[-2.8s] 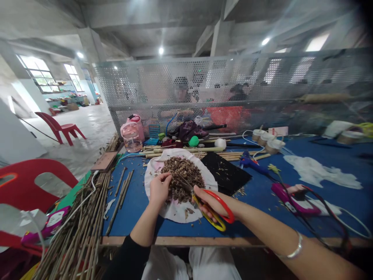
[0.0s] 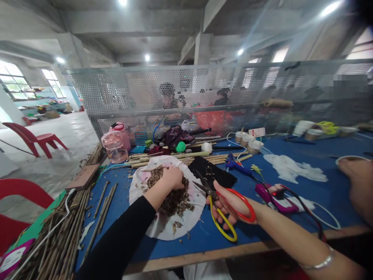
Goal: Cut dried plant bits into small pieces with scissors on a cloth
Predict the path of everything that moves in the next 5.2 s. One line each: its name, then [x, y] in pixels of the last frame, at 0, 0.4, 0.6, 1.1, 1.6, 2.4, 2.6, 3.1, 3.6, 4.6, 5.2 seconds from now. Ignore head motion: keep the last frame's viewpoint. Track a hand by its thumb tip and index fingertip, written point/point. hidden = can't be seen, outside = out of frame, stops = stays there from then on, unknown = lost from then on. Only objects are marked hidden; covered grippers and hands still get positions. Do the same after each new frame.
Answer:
red and yellow handled scissors: [222, 205] [215, 207] [200, 204] [181, 199] [187, 201] [171, 205] [177, 205] [204, 212] [199, 204] [205, 206] [177, 193]
left hand: [185, 187]/[184, 178] [170, 180]/[176, 176] [164, 186]/[167, 172] [163, 184]/[166, 179] [159, 184]/[159, 182] [159, 189]/[162, 189] [158, 187]/[161, 186] [174, 178]/[162, 170] [163, 188]/[163, 171] [168, 185]/[170, 183] [165, 189]/[166, 186]
right hand: [213, 181]/[208, 204] [203, 182]/[200, 207] [188, 182]/[192, 206] [174, 183]/[183, 200] [182, 179]/[188, 199] [165, 191]/[178, 204] [169, 191]/[181, 205] [195, 182]/[198, 207] [189, 179]/[192, 206] [193, 181]/[199, 206] [174, 174]/[179, 201]

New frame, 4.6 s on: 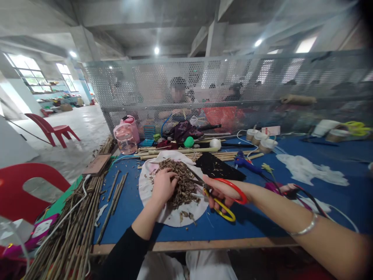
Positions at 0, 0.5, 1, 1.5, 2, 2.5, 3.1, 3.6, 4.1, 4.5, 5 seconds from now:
red and yellow handled scissors: [217, 194] [181, 176] [181, 185] [223, 186] [217, 165] [229, 170] [219, 163] stops
pile of dried plant bits: [178, 182] [174, 181] [175, 182] [174, 182] [178, 180] [173, 185] [173, 185] [173, 188] [172, 187] [170, 180] [169, 176]
left hand: [176, 178]/[178, 175] [173, 180]/[174, 178] [169, 178]/[171, 174] [192, 222]/[195, 222] [177, 187]/[181, 184] [149, 180]/[144, 181] [145, 175]/[146, 176] [144, 183]/[139, 182] [139, 176]/[139, 174] [144, 161]/[145, 155] [156, 148]/[158, 147]
right hand: [202, 174]/[206, 198] [182, 166]/[187, 192] [184, 178]/[194, 192] [204, 172]/[213, 184] [202, 163]/[203, 160] [220, 178]/[223, 172] [206, 189]/[204, 191] [169, 155]/[165, 156] [173, 148]/[171, 148] [189, 147]/[184, 145] [188, 151]/[190, 151]

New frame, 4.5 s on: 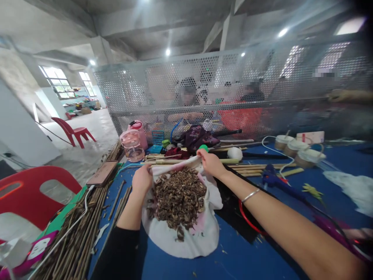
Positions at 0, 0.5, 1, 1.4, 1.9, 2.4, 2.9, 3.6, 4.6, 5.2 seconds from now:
red and yellow handled scissors: [246, 213] [246, 213] [246, 213] [246, 213] [246, 213] [246, 213] [246, 213] [246, 213] [274, 231] [261, 247]
round white cloth: [182, 205] [182, 199] [181, 195] [181, 195] [181, 194] [184, 204] [184, 205] [184, 199] stops
pile of dried plant bits: [179, 198] [179, 190] [178, 188] [177, 189] [178, 192] [181, 201] [179, 197] [184, 193] [186, 196] [179, 191]
left hand: [150, 173]/[151, 166] [164, 158]/[166, 156] [167, 153]/[169, 149] [160, 154]/[162, 147] [179, 233]/[179, 234] [162, 199]/[163, 198] [170, 164]/[170, 162] [191, 164]/[191, 162] [181, 179]/[182, 181] [181, 182]/[181, 188]
right hand: [202, 158]/[196, 155] [200, 163]/[203, 163] [197, 156]/[192, 152] [206, 165]/[200, 158] [207, 221]/[206, 225] [209, 183]/[210, 187] [188, 159]/[189, 160] [207, 173]/[209, 172] [247, 207]/[252, 192] [237, 205]/[228, 188]

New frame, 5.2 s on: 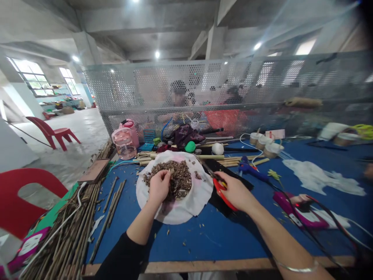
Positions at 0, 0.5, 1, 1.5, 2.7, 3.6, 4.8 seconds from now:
red and yellow handled scissors: [220, 187] [188, 192] [189, 193] [188, 196] [188, 178] [186, 190] [200, 176]
left hand: [172, 172]/[172, 177] [175, 176]/[177, 176] [177, 178]/[179, 182] [175, 178]/[177, 184] [174, 172]/[173, 175] [170, 174]/[172, 180] [176, 174]/[175, 166]
right hand: [218, 187]/[212, 175] [182, 197]/[184, 180] [182, 197]/[182, 181] [180, 195]/[181, 189] [178, 181]/[182, 169] [178, 194]/[180, 185] [190, 177]/[192, 172]

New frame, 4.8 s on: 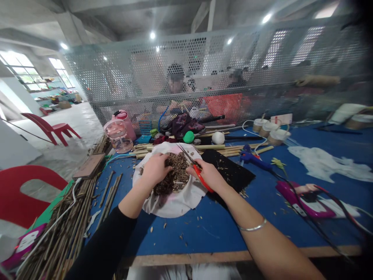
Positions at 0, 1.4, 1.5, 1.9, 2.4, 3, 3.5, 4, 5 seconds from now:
red and yellow handled scissors: [196, 169] [189, 173] [186, 178] [184, 182] [181, 182] [179, 182] [178, 185] [190, 170] [197, 171]
left hand: [173, 167]/[172, 158] [169, 167]/[171, 171] [169, 165]/[171, 170] [171, 168]/[173, 172] [169, 168]/[170, 176] [167, 169]/[171, 172] [167, 169]/[168, 178] [173, 180]/[167, 164] [166, 156]/[166, 159]
right hand: [187, 170]/[190, 164] [181, 178]/[185, 165] [179, 183]/[182, 166] [175, 191]/[178, 169] [173, 189]/[177, 178] [173, 189]/[177, 170] [174, 188]/[177, 182] [185, 170]/[186, 165] [186, 169]/[188, 164]

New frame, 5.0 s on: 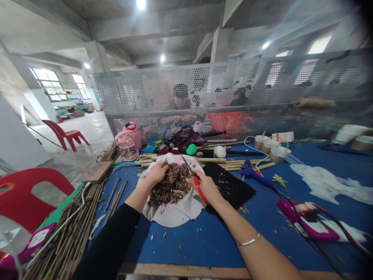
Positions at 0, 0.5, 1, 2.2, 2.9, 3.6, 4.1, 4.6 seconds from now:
red and yellow handled scissors: [196, 180] [194, 181] [187, 190] [188, 188] [187, 196] stops
left hand: [169, 166]/[169, 169] [165, 166]/[164, 164] [162, 178]/[165, 173] [158, 171]/[162, 169] [163, 173]/[165, 173] [162, 170]/[161, 165] [158, 168]/[157, 165] [165, 187]/[162, 188]
right hand: [187, 179]/[189, 175] [186, 180]/[189, 177] [180, 191]/[188, 189] [182, 189]/[189, 186] [167, 176]/[170, 168] [164, 176]/[165, 175] unknown

